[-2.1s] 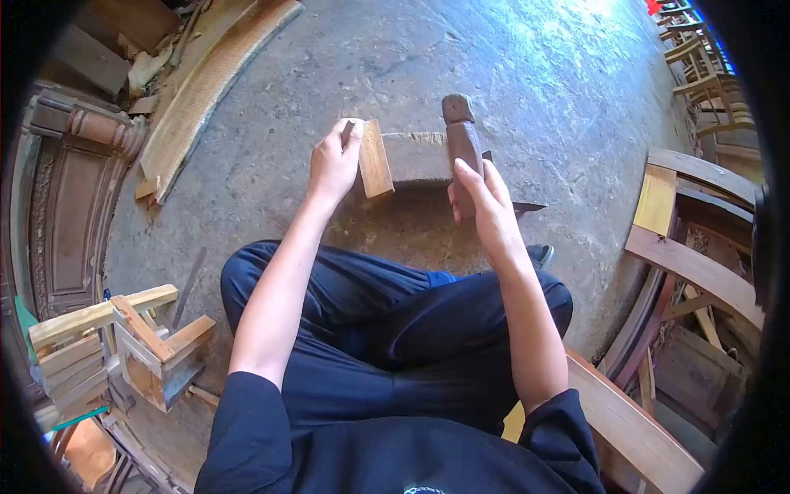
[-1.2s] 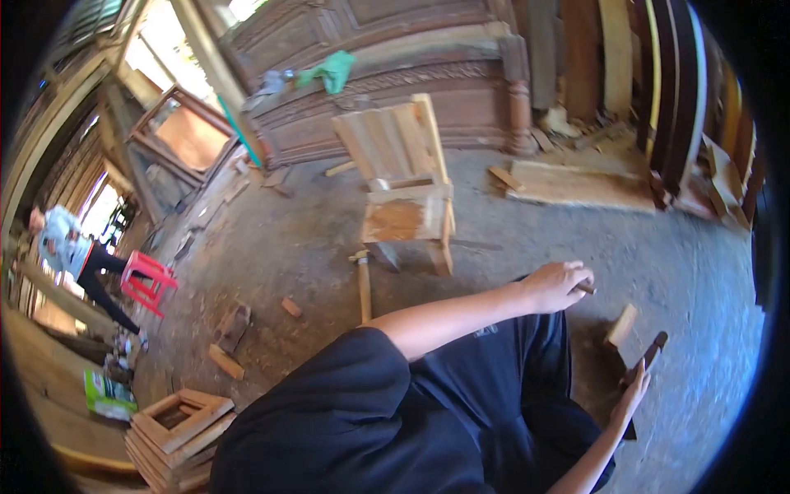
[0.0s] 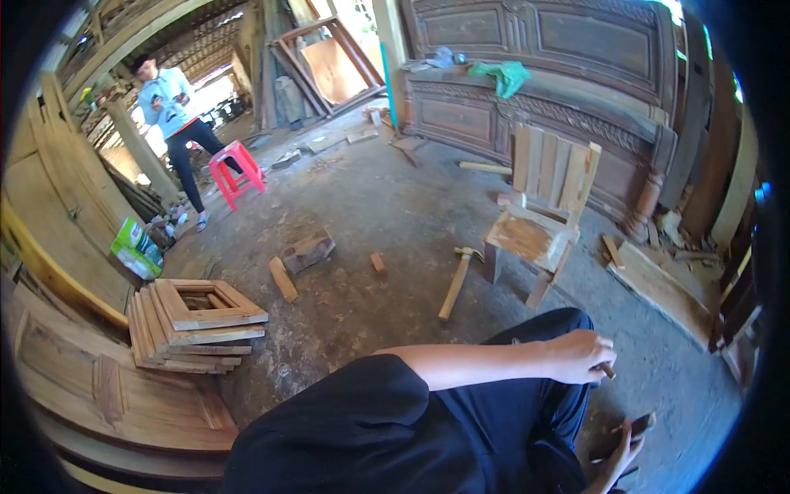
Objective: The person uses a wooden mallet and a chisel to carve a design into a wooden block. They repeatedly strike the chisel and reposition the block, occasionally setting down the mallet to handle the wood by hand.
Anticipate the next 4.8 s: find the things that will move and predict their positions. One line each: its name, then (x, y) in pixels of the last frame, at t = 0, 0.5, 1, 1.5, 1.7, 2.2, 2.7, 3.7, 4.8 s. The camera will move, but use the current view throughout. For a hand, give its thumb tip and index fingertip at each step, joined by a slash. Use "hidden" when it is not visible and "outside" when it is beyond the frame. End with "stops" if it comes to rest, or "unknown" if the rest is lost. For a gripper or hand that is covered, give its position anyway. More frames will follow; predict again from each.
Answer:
dark wooden mallet: (636, 429) (635, 433) (655, 425) (639, 447) (641, 446) (632, 438) (638, 433) (562, 245) (584, 298)
wooden-handled chisel: (606, 369) (596, 365) (595, 365) (594, 366) (584, 350) (576, 344) (566, 334) (523, 279) (547, 246)
light rectangular wooden block: (638, 428) (638, 428) (638, 428) (640, 427) (640, 431) (640, 423) (649, 406) (539, 231) (534, 223)
left hand: (600, 375)/(601, 369) (587, 372)/(589, 364) (588, 370)/(590, 364) (588, 369)/(589, 364) (577, 356)/(577, 348) (569, 349)/(567, 343) (562, 338)/(564, 333) (526, 282)/(526, 275) (550, 251)/(550, 237)
right hand: (630, 420)/(634, 420) (622, 423)/(630, 419) (651, 415)/(656, 418) (637, 436)/(641, 452) (638, 431)/(643, 441) (626, 426)/(641, 438) (637, 424)/(638, 426) (554, 250)/(562, 227) (562, 295)/(568, 296)

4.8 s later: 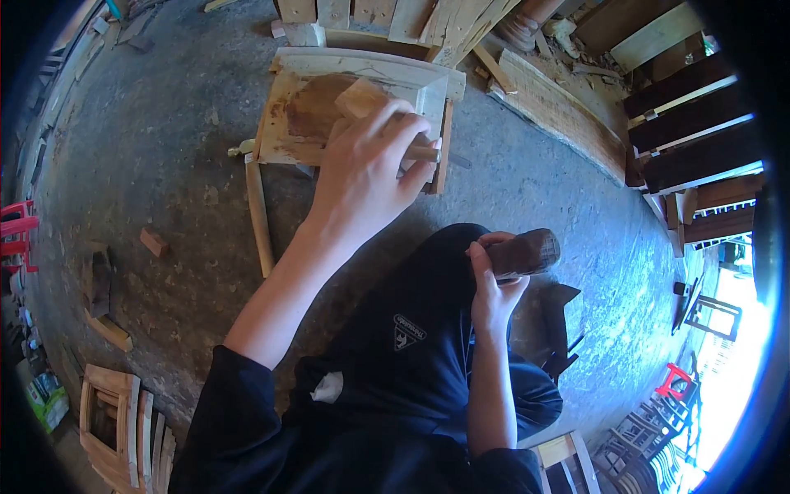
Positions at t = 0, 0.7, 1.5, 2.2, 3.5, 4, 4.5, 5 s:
dark wooden mallet: (521, 254) (527, 256) (526, 259) (561, 257) (543, 265) (503, 242) (560, 287) (509, 231)
wooden-handled chisel: (417, 153) (489, 161) (476, 155) (469, 155) (470, 144) (466, 146) (462, 144) (460, 135)
left hand: (426, 160)/(422, 130) (487, 169)/(479, 146) (472, 152)/(464, 140) (471, 148)/(464, 136) (474, 147)/(461, 137) (467, 153)/(461, 133) (475, 140)/(453, 135) (470, 130)/(447, 130)
right hand: (472, 248)/(483, 242) (475, 247)/(486, 240) (477, 247)/(489, 239) (531, 261)/(567, 233) (517, 255)/(519, 226) (488, 255)/(485, 232) (546, 288)/(551, 251) (488, 254)/(486, 237)

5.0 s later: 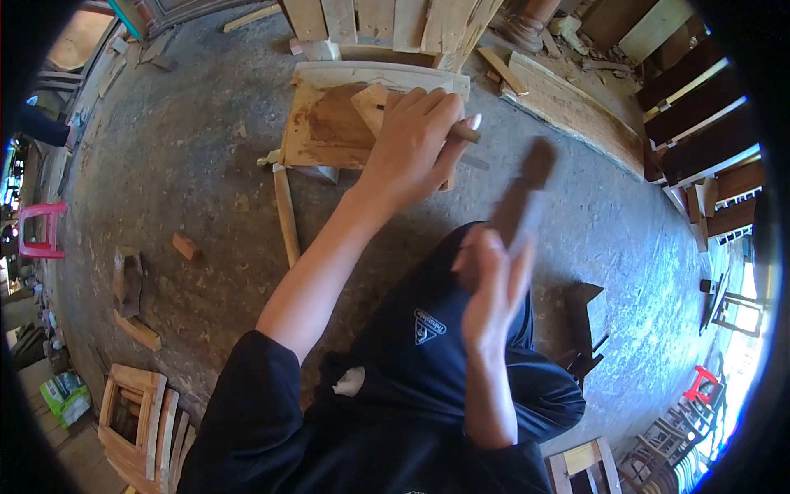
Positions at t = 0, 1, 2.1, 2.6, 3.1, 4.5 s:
dark wooden mallet: (512, 216) (553, 239) (572, 302) (567, 299) (576, 284) (553, 272)
wooden-handled chisel: (460, 131) (459, 128) hidden (412, 131) (416, 116) (520, 155)
light rectangular wooden block: (372, 110) (372, 110) (404, 127) (438, 130) (442, 125) (407, 131)
left hand: (469, 125)/(448, 127) (465, 126)/(453, 123) (436, 126)/(339, 83) (419, 158)/(437, 106) (446, 124)/(427, 103) (518, 164)/(514, 143)
right hand: (492, 238)/(492, 224) (536, 239)/(534, 219) (569, 309)/(560, 305) (562, 308)/(555, 306) (571, 295)/(564, 290) (546, 284)/(541, 278)

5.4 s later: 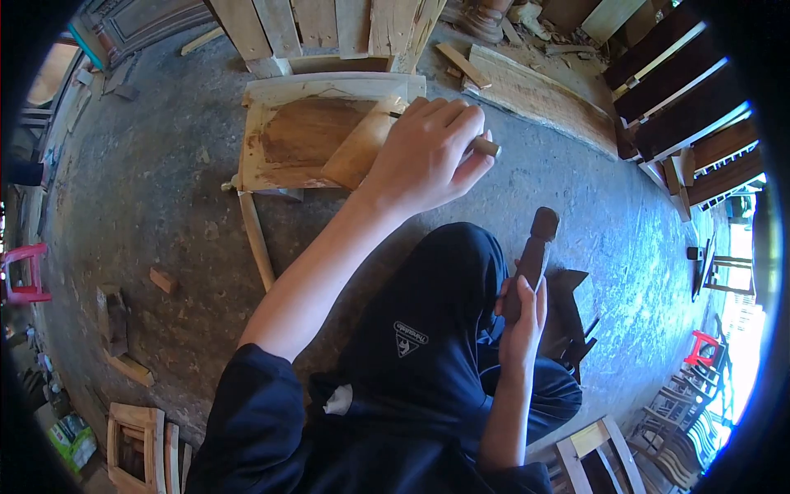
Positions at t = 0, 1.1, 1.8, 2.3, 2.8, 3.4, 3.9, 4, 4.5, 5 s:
dark wooden mallet: (531, 263) (612, 304) (562, 271) (545, 268) (545, 268) (577, 296) (557, 266) (571, 273) (524, 251) (566, 284)
wooden-handled chisel: (479, 144) (468, 142) (467, 168) (469, 167) (468, 162) (470, 153) stops
left hand: (484, 154)/(474, 137) (475, 152)/(459, 138) (473, 174)/(458, 158) (473, 170)/(459, 156) (476, 166)/(461, 154) (475, 162)/(458, 147) stops
right hand: (526, 279)/(519, 269) (591, 317)/(616, 263) (530, 299)/(557, 250) (513, 293)/(542, 252) (511, 294)/(542, 256) (539, 307)/(573, 266) (527, 285)/(556, 244) (545, 290)/(571, 251) (496, 275)/(514, 242) (539, 287)/(557, 254)

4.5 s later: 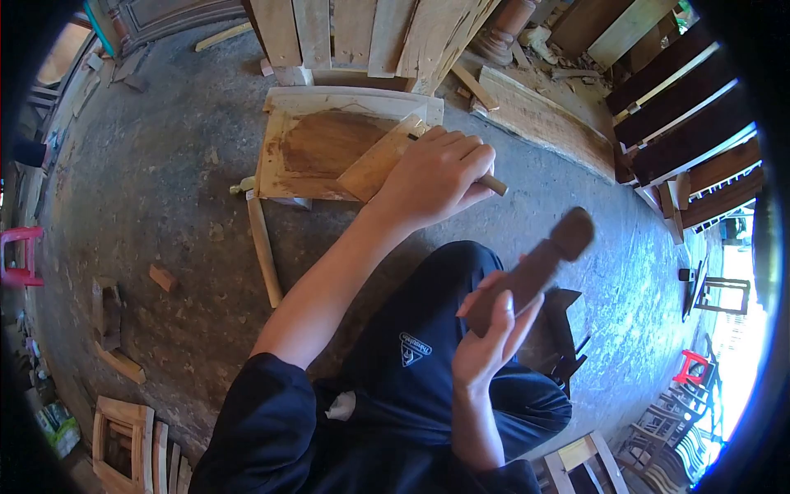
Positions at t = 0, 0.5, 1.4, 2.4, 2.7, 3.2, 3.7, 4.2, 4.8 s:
dark wooden mallet: (531, 272) (566, 303) (522, 266) (547, 268) (494, 246) (541, 259) (531, 263) (553, 291) (542, 293)
wooden-handled chisel: (486, 180) (489, 178) (484, 175) (479, 171) (478, 171) (477, 169) (474, 167) (366, 114) (384, 136)
light rectangular wooden block: (379, 159) (379, 159) (379, 159) (379, 159) (379, 159) (379, 159) (379, 159) (379, 159) (403, 139)
left hand: (484, 188)/(478, 171) (487, 186)/(480, 170) (482, 184)/(477, 164) (480, 176)/(471, 162) (478, 174)/(470, 162) (478, 172)/(470, 159) (483, 167)/(470, 165) (397, 119)/(369, 110) (410, 161)/(376, 120)
right hand: (506, 293)/(521, 264) (543, 304)/(559, 275) (505, 288)/(510, 255) (526, 283)/(535, 253) (481, 273)/(484, 251) (517, 275)/(515, 251) (519, 287)/(511, 257) (542, 311)/(534, 286) (531, 312)/(520, 291)

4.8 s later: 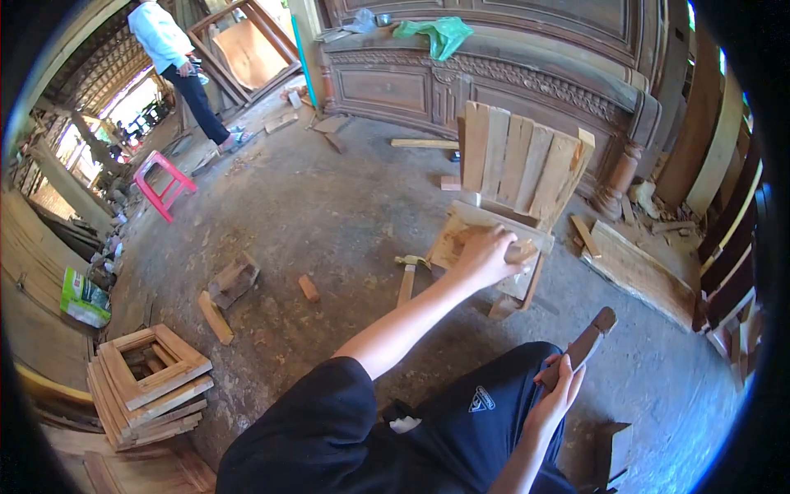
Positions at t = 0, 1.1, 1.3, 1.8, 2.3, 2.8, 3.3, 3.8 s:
dark wooden mallet: (580, 350) (584, 363) (580, 361) (575, 361) (573, 356) (570, 353) (568, 352) (616, 341)
wooden-handled chisel: (513, 248) (581, 298) (578, 289) (572, 277) stops
light rectangular wooden block: (523, 253) (507, 255) stops
left hand: (524, 265)/(512, 239) (578, 305)/(578, 290) (575, 296)/(574, 282) (571, 283)/(569, 273) stops
right hand: (570, 358)/(568, 349) (571, 372)/(572, 368) (569, 371)/(569, 367) (565, 370)/(565, 367) (561, 366)/(562, 363) (559, 363)/(560, 360) (557, 362)/(559, 357) (599, 336)/(616, 330)

